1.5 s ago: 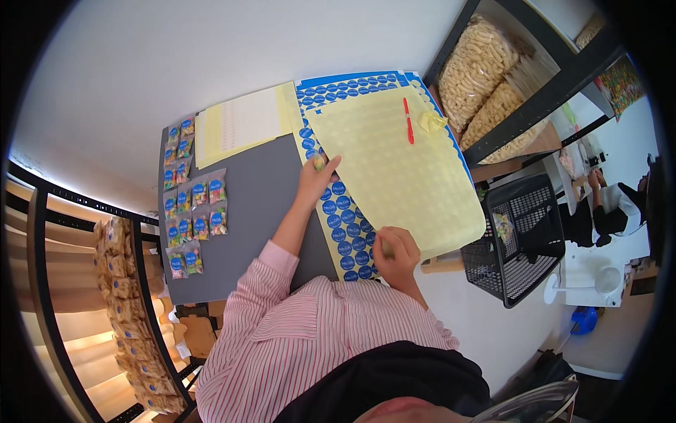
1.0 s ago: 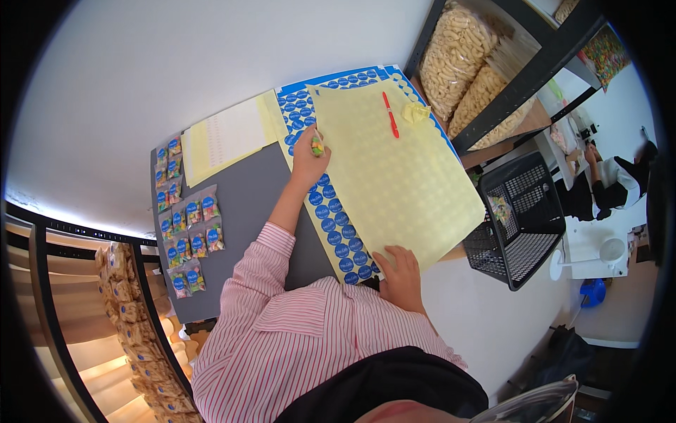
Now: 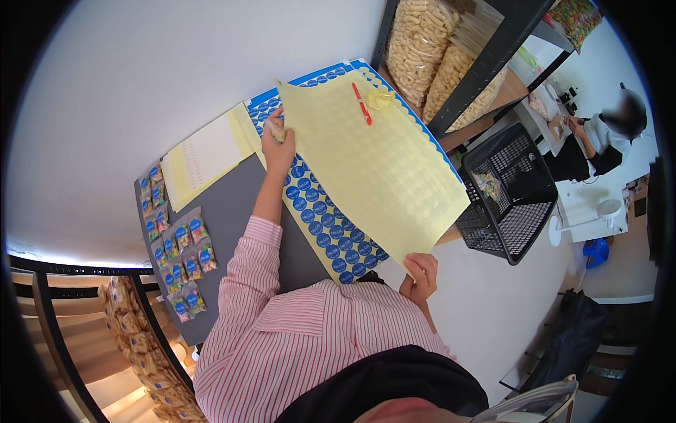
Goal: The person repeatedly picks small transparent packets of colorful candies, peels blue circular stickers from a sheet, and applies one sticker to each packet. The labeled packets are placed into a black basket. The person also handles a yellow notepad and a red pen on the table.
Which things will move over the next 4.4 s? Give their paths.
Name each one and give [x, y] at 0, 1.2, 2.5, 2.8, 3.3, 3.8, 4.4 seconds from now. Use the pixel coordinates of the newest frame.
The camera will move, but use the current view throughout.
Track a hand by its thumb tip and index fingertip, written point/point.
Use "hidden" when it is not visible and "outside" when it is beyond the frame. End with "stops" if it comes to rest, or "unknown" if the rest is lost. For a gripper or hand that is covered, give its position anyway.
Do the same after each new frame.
small clear candy packet: [276, 129] [268, 141] [293, 147] [284, 142] [286, 139] [292, 143] [303, 143]
red pen: [361, 104] [361, 104] [361, 104] [361, 104] [361, 104] [372, 103] [222, 115]
large yellow used sticker sheet: [375, 169] [368, 171] [389, 166] [384, 165] [386, 153] [354, 149] [353, 156]
left hand: [288, 131]/[283, 112] [284, 137]/[276, 136] [307, 138]/[296, 139] [302, 136]/[291, 136] [302, 136]/[290, 135] [302, 138]/[293, 139] [308, 140]/[300, 138]
right hand: [408, 266]/[404, 263] [459, 198]/[470, 194] [482, 199]/[490, 196] [493, 169]/[498, 161] [474, 82]/[462, 75] [371, 100]/[375, 92] [221, 119]/[228, 112]

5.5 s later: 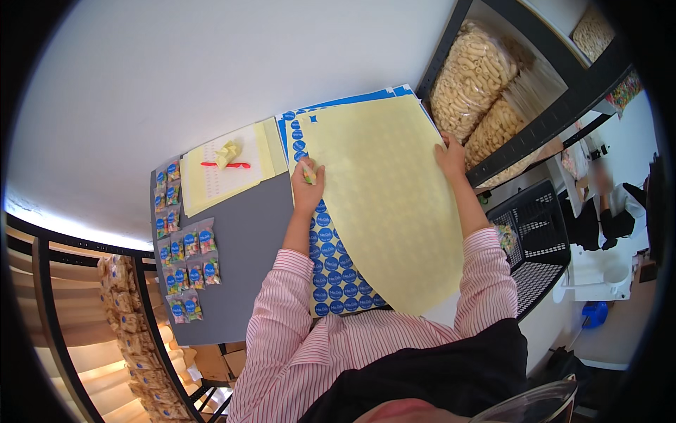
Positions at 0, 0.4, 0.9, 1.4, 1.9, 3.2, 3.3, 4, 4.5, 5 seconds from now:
small clear candy packet: [308, 173] [298, 173] [297, 168] [300, 166] [309, 223] [301, 288] [289, 300] [289, 311] [311, 304] [310, 304]
large yellow used sticker sheet: [391, 199] [387, 190] [383, 183] [383, 195] [387, 188] stops
sheet of round blue stickers: [333, 254] [333, 254] [333, 254] [333, 254] [327, 267] [320, 240] [318, 242] [310, 229] [315, 235] [316, 234]
left hand: [323, 167]/[314, 166] [314, 164]/[302, 170] [314, 158]/[303, 164] [315, 162]/[307, 163] [332, 225]/[320, 223] [315, 289]/[308, 284] [310, 301]/[299, 300] [307, 309]/[294, 313] [329, 301]/[325, 306] [329, 304]/[325, 301]
right hand: [436, 144]/[442, 133] [432, 140]/[436, 134] [435, 124]/[438, 116] [444, 190]/[450, 171] [448, 276]/[457, 271] [338, 311]/[337, 299] [337, 315]/[335, 303] [327, 312]/[334, 308] [337, 309]/[342, 306] [338, 307]/[343, 296]

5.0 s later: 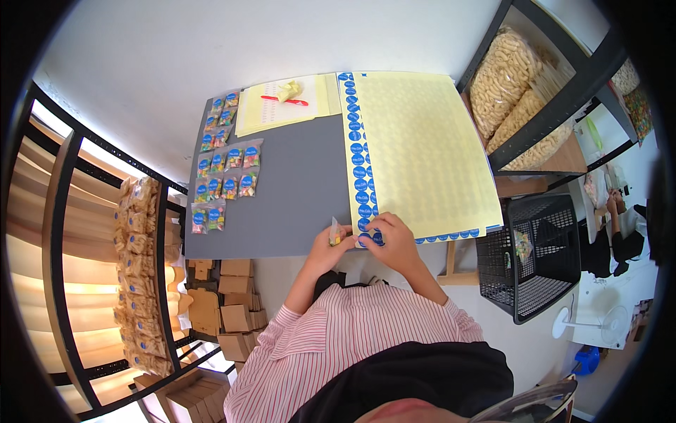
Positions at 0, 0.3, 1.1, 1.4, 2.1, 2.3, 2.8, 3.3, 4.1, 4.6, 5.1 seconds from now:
small clear candy packet: [336, 234] [340, 227] [343, 115] [335, 88] [334, 85] [333, 85] [332, 85] [332, 84] [334, 83] [340, 85] [341, 87]
large yellow used sticker sheet: [425, 150] [425, 150] [425, 150] [425, 150] [433, 149] [445, 170] [452, 184] [444, 176] stops
sheet of round blue stickers: [359, 161] [358, 159] [366, 163] [365, 159] [363, 149] [374, 137] [378, 134] [367, 138] [370, 124] stops
left hand: [354, 237]/[350, 236] [358, 238]/[355, 227] [354, 120]/[351, 115] [348, 88]/[342, 87] [350, 84]/[342, 84] [348, 84]/[343, 83] [347, 84]/[344, 83] [349, 82]/[337, 84] [351, 78]/[342, 82] [357, 81]/[347, 83] [355, 83]/[347, 84]
right hand: [364, 239]/[370, 229] [367, 232]/[371, 222] [373, 222]/[383, 201] [370, 135]/[370, 119] [373, 73]/[378, 59] [432, 83]/[448, 71] [398, 185]/[406, 172] [354, 95]/[357, 90] [357, 76]/[359, 73] stops

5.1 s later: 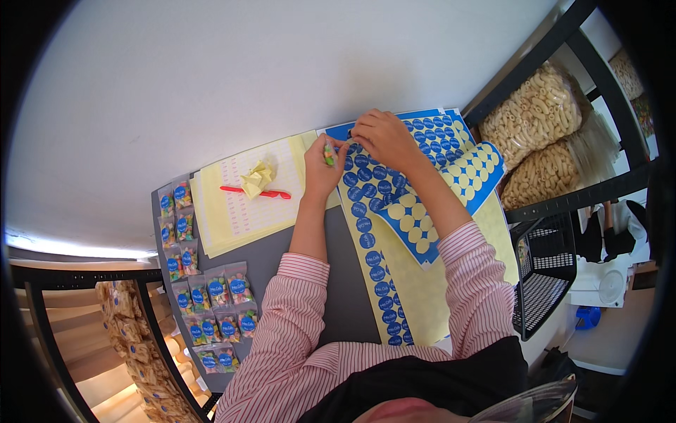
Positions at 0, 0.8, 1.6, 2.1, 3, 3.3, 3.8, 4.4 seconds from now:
small clear candy packet: [328, 154] [330, 153] [331, 154] [329, 154] [342, 144] [349, 245] [330, 310] [341, 306]
left hand: [347, 145]/[336, 150] [346, 146]/[336, 149] [345, 147]/[337, 149] [344, 146]/[335, 148] [346, 142]/[342, 133] [346, 249]/[359, 231] [321, 305]/[336, 292] [344, 304]/[350, 282]
right hand: [357, 137]/[357, 137] [364, 136]/[366, 133] [370, 130]/[371, 130] [371, 128]/[372, 127] [447, 238]/[454, 228] [426, 278]/[447, 261] [372, 333]/[380, 335] [392, 314]/[401, 305]

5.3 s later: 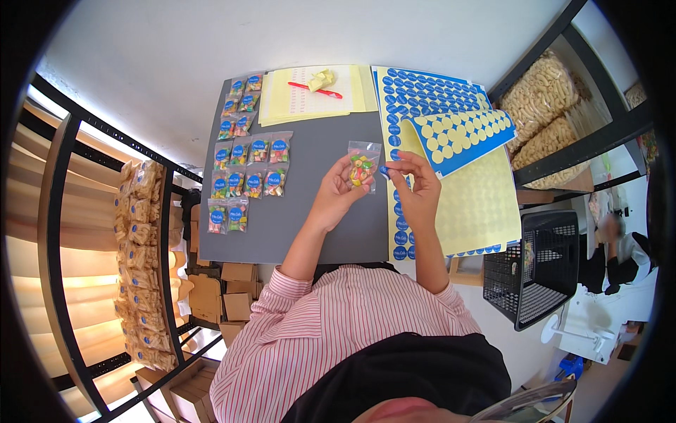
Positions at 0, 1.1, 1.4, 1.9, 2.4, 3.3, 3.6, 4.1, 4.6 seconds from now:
small clear candy packet: [362, 168] [368, 169] [369, 168] [372, 163] [383, 168] [365, 171] [323, 200] [287, 211] [270, 218]
left hand: [368, 185]/[360, 154] [372, 188]/[369, 154] [373, 186]/[371, 152] [368, 174]/[371, 152] [379, 182]/[381, 157] [364, 188]/[363, 161] [325, 204]/[325, 185] [290, 216]/[288, 198] [255, 228]/[238, 211]
right hand: [389, 173]/[394, 154] [380, 172]/[367, 148] [376, 173]/[368, 147] [378, 175]/[380, 142] [379, 170]/[399, 140] [359, 173]/[371, 140] [327, 191]/[326, 166] [293, 204]/[289, 178] [278, 217]/[276, 194]

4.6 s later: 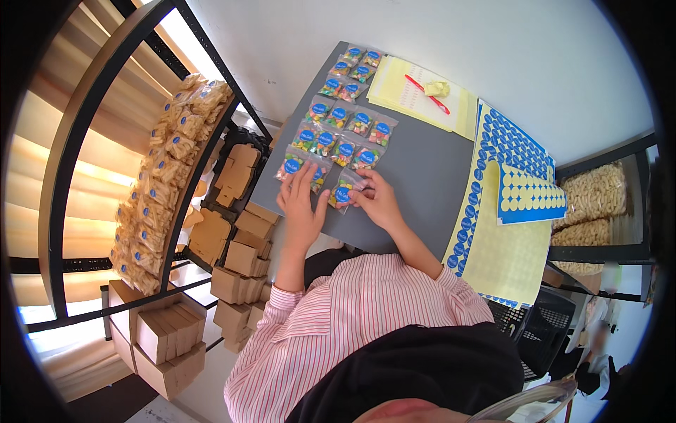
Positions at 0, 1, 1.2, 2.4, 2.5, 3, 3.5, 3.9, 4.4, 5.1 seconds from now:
small clear candy packet: [345, 191] [332, 184] stops
small clear candy packet: hidden hidden hidden hidden hidden hidden hidden [532, 321] [515, 246] [474, 147]
left hand: [327, 194]/[319, 170] [207, 338]/[229, 339] [307, 378]/[313, 368] [378, 206]/[371, 200] [365, 207]/[352, 204] [328, 207]/[328, 210] [348, 192]/[310, 201] [410, 187]/[380, 177] [493, 210]/[495, 200] [470, 150]/[467, 129]
right hand: [349, 194]/[355, 171] [415, 224]/[422, 212] [466, 254]/[474, 245] [495, 316]/[507, 316] [495, 318]/[507, 319] [490, 318]/[499, 317] [506, 317]/[502, 313] [544, 323]/[544, 319] [520, 239]/[527, 230] [479, 151]/[490, 131]

